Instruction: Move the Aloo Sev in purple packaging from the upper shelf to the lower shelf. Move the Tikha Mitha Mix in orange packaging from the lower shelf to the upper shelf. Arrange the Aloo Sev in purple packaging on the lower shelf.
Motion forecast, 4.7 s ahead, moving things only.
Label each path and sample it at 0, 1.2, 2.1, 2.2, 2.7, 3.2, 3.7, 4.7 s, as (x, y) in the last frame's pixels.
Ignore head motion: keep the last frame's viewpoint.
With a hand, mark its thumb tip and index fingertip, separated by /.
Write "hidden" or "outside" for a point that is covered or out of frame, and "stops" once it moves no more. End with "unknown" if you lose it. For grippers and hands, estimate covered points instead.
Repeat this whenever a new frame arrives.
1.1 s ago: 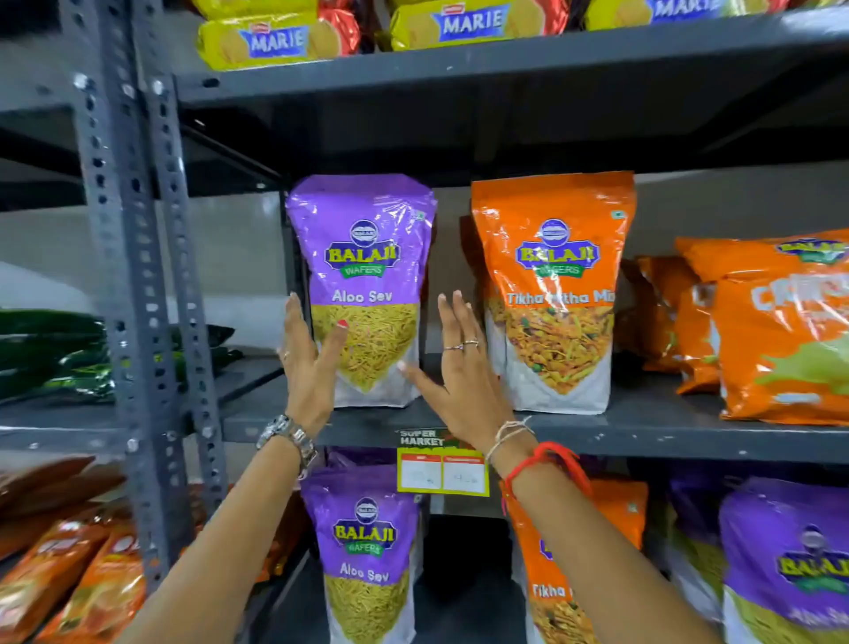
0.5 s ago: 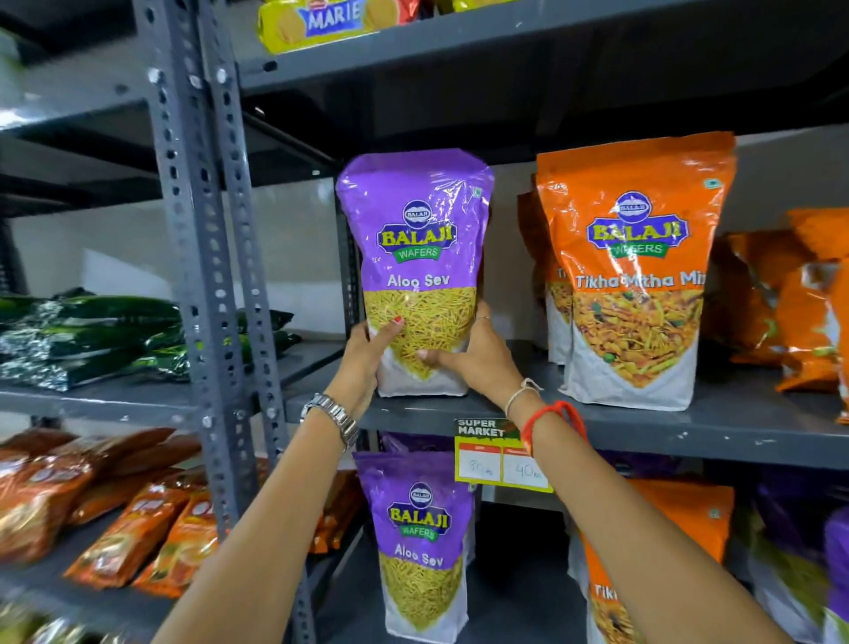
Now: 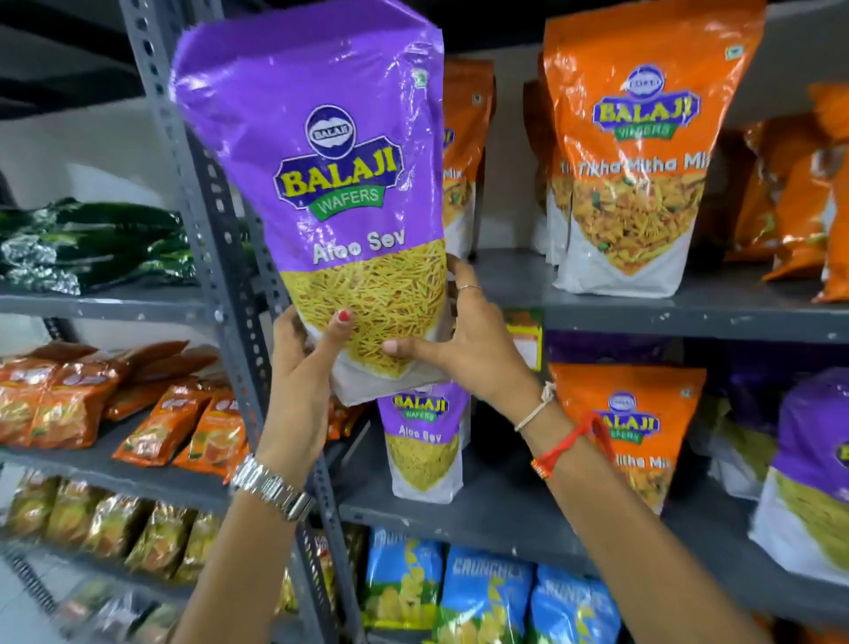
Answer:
purple Balaji Aloo Sev packet: (345, 219) (492, 437) stops
orange Balaji Tikha Mitha Mix packet: (626, 444) (626, 444) (630, 444) (633, 453) (642, 428) (523, 177) (428, 140) (412, 265)
left hand: (349, 313)/(331, 298) (503, 497)/(461, 482) (599, 494)/(585, 468) (601, 505)/(589, 476) (617, 490)/(588, 449) (502, 238)/(484, 224) (410, 171)/(402, 178) (377, 324)/(389, 323)
right hand: (382, 345)/(427, 257) (507, 506)/(527, 454) (618, 512)/(647, 487) (622, 524)/(653, 497) (640, 513)/(679, 465) (528, 276)/(572, 243) (428, 191)/(465, 188) (548, 357)/(561, 345)

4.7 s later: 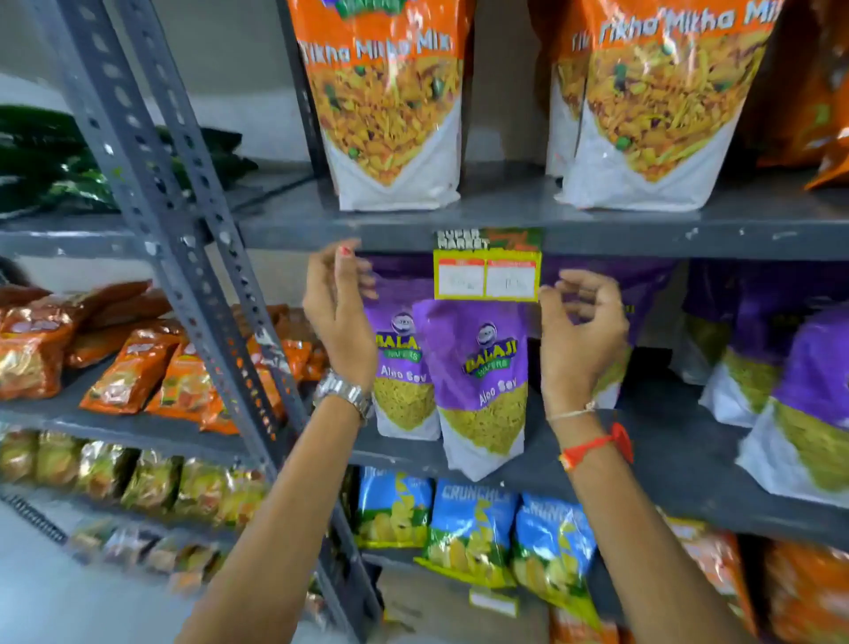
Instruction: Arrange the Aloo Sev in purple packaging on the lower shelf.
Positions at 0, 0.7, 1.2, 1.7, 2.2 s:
purple Balaji Aloo Sev packet: (482, 381) (483, 376) (576, 372) (605, 372) (604, 370)
left hand: (341, 252)/(356, 250) (455, 403)/(435, 394) (539, 377)/(540, 380) (577, 377)/(574, 386) (562, 384)/(569, 384)
right hand: (547, 286)/(563, 272) (501, 397)/(508, 386) (586, 403)/(595, 399) (618, 404)/(627, 405) (618, 405)/(628, 401)

